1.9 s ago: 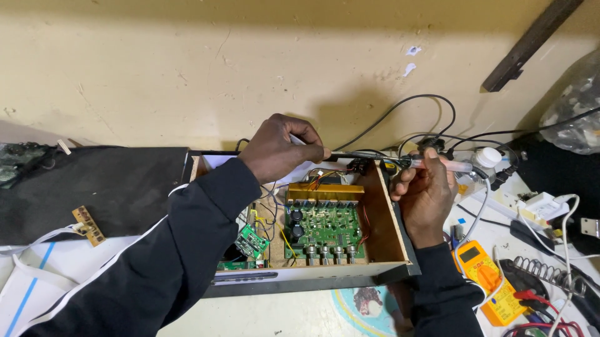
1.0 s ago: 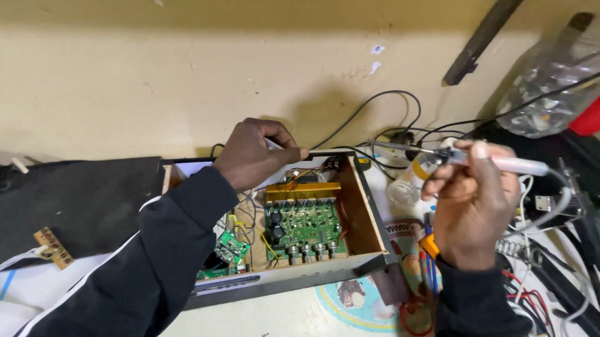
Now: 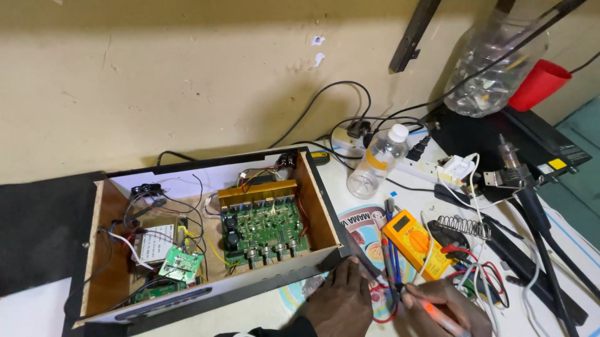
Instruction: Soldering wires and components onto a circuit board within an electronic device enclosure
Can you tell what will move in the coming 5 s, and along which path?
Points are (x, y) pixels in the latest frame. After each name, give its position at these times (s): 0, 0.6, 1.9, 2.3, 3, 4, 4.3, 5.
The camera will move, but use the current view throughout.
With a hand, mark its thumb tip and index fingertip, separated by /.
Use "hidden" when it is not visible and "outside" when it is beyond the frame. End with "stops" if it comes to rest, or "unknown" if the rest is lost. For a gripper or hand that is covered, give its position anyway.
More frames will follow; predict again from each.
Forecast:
soldering iron with translucent handle: (427, 307) (498, 298) (333, 167) stops
left hand: (368, 306)/(367, 276) (367, 308)/(366, 286) (221, 208)/(224, 215) (224, 208)/(227, 213) (226, 208)/(232, 204) stops
right hand: (405, 294)/(406, 292) (495, 303)/(490, 287) (333, 154)/(328, 177) (332, 155)/(330, 175) (329, 157)/(325, 172) stops

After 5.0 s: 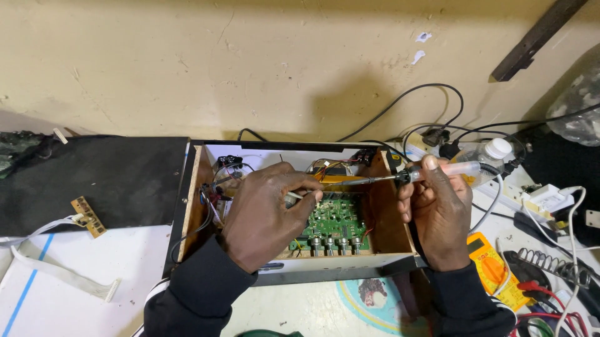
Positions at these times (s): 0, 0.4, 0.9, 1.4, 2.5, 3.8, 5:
soldering iron with translucent handle: (425, 173) (425, 173) (424, 173) (425, 173) (425, 173) (465, 176) (434, 211)
small solder wire spool: (292, 198) (293, 197) (293, 197) (293, 197) (291, 196) (291, 197) (347, 313)
left hand: (317, 190)/(321, 189) (317, 190)/(321, 190) (317, 190)/(321, 189) (318, 190)/(322, 189) (318, 189)/(321, 191) (319, 194)/(318, 202) (388, 328)/(391, 314)
right hand: (429, 159)/(422, 173) (429, 159)/(420, 172) (429, 159)/(420, 173) (428, 159)/(420, 172) (429, 159)/(420, 176) (470, 163)/(456, 175) (404, 209)/(412, 187)

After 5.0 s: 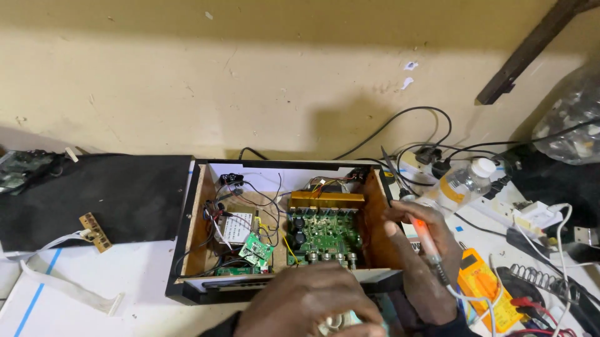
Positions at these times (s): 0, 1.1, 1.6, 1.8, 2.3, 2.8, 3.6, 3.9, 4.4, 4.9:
soldering iron with translucent handle: (419, 227) (411, 228) (409, 226) (414, 227) (375, 172) (416, 190) (429, 189) (427, 187) stops
small solder wire spool: (339, 324) (328, 305) stops
green amplifier circuit board with gold heatsink: (323, 231) (320, 231) (317, 202) (310, 198) (311, 206) (344, 198) (362, 205) (354, 205) stops
thin black wire: (279, 185) (279, 185) (279, 185) (279, 185) (279, 185) (279, 185) (279, 185) (279, 185) (279, 185) (294, 199)
left hand: (373, 334)/(378, 322) (305, 197)/(301, 190) (308, 157)/(305, 153) (304, 148)/(303, 142) (326, 184)/(323, 170) (313, 152)/(322, 148) (327, 195)/(326, 167) (309, 170)/(316, 157) (268, 165)/(280, 166) (270, 203)/(282, 207)
right hand: (392, 224)/(399, 203) (396, 219)/(388, 207) (393, 218)/(388, 202) (389, 218)/(390, 198) (336, 188)/(355, 151) (383, 201)/(392, 181) (393, 201)/(416, 186) (391, 211)/(411, 186) (380, 203)/(407, 180) (382, 206)/(407, 179)

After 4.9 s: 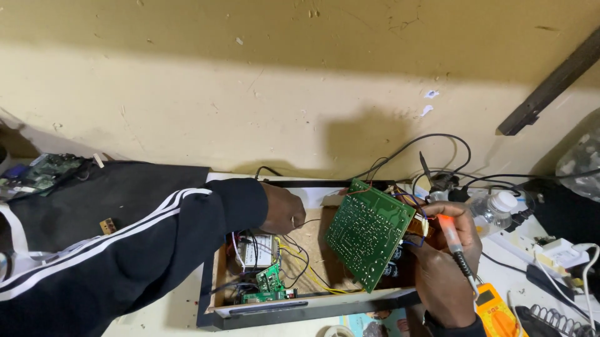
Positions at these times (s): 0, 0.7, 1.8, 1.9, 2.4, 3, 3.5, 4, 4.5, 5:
soldering iron with translucent handle: (445, 221) (455, 219) (436, 219) (439, 220) (438, 211) (423, 204) (397, 199) (399, 205) (408, 208) (409, 199)
green amplifier circuit board with gold heatsink: (368, 232) (370, 233) (346, 224) (350, 228) (365, 237) (348, 240) (321, 243) (325, 237) (335, 235) (340, 226)
thin black wire: (309, 221) (282, 175) (289, 187) (290, 188) (293, 188) (304, 186) (305, 185) stops
left hand: (285, 224)/(297, 227) (276, 178)/(280, 177) (287, 184)/(293, 170) (289, 186)/(294, 172) (292, 185)/(298, 176) (301, 194)/(304, 181) (321, 205)/(338, 183) (317, 194)/(313, 190) (307, 194)/(310, 173) (313, 191)/(317, 181)
right hand: (400, 236)/(428, 211) (406, 232)/(440, 204) (385, 235)/(425, 208) (396, 238)/(433, 207) (425, 247)/(442, 207) (408, 240)/(425, 204) (377, 236)/(389, 195) (374, 212)/(387, 189) (358, 226)/(399, 191) (363, 219)/(398, 185)

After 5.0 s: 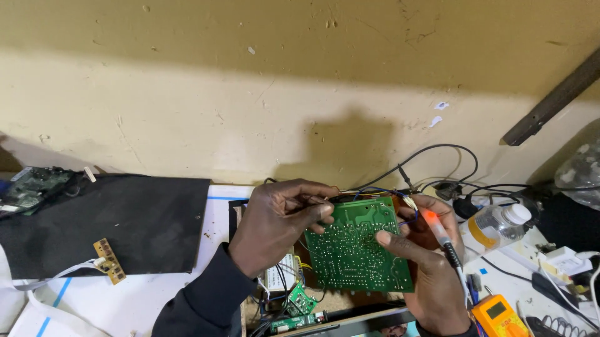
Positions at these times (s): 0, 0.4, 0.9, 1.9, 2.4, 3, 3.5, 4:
soldering iron with translucent handle: (429, 216) (428, 221) (427, 222) (424, 220) (428, 218) (433, 222) (390, 219) (365, 217)
green amplifier circuit board with gold heatsink: (356, 245) (357, 247) (356, 251) (353, 250) (352, 248) (344, 249) (318, 248) (301, 238)
thin black wire: (327, 201) (328, 208) (339, 211) (325, 203) (313, 203) (307, 203) (288, 200) (289, 182)
left hand: (331, 210)/(335, 199) (336, 218)/(329, 219) (336, 214)/(347, 208) (318, 202)/(336, 200) (294, 199)/(327, 199) (300, 202)/(315, 206) (280, 194)/(293, 195) (282, 181)/(293, 173)
right hand: (383, 238)/(415, 201) (384, 240)/(414, 203) (382, 244)/(413, 206) (380, 244)/(410, 206) (382, 245)/(414, 203) (364, 245)/(416, 206) (320, 235)/(367, 199) (298, 242)/(344, 197)

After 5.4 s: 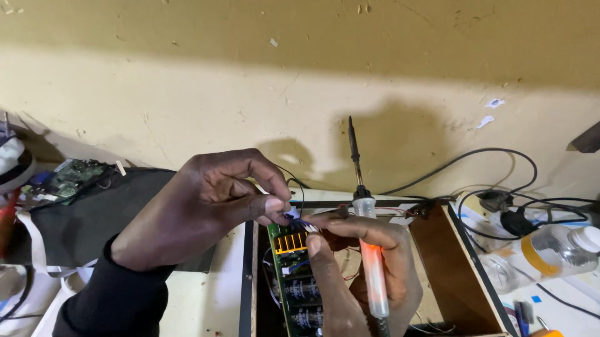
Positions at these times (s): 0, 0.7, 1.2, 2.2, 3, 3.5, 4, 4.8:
soldering iron with translucent handle: (370, 245) (361, 250) (365, 249) (367, 248) (437, 231) (425, 227) (415, 225) (401, 215)
green amplifier circuit board with gold heatsink: (296, 279) (290, 272) (293, 274) (292, 275) (328, 284) (332, 280) (333, 276) (332, 265)
thin black wire: (298, 186) (299, 188) (278, 167) (275, 164) (271, 171) (282, 170) (278, 171) (288, 165)
left hand: (279, 200)/(286, 202) (284, 212)/(291, 202) (272, 215)/(303, 203) (271, 228)/(303, 207) (311, 237)/(351, 220) (336, 227)/(351, 210) (330, 227)/(350, 220) (327, 200)/(340, 185)
right hand: (313, 234)/(334, 228) (305, 231)/(323, 225) (308, 228)/(328, 222) (307, 229)/(332, 225) (380, 229)/(417, 211) (378, 223)/(391, 212) (374, 217)/(383, 209) (362, 210)/(368, 201)

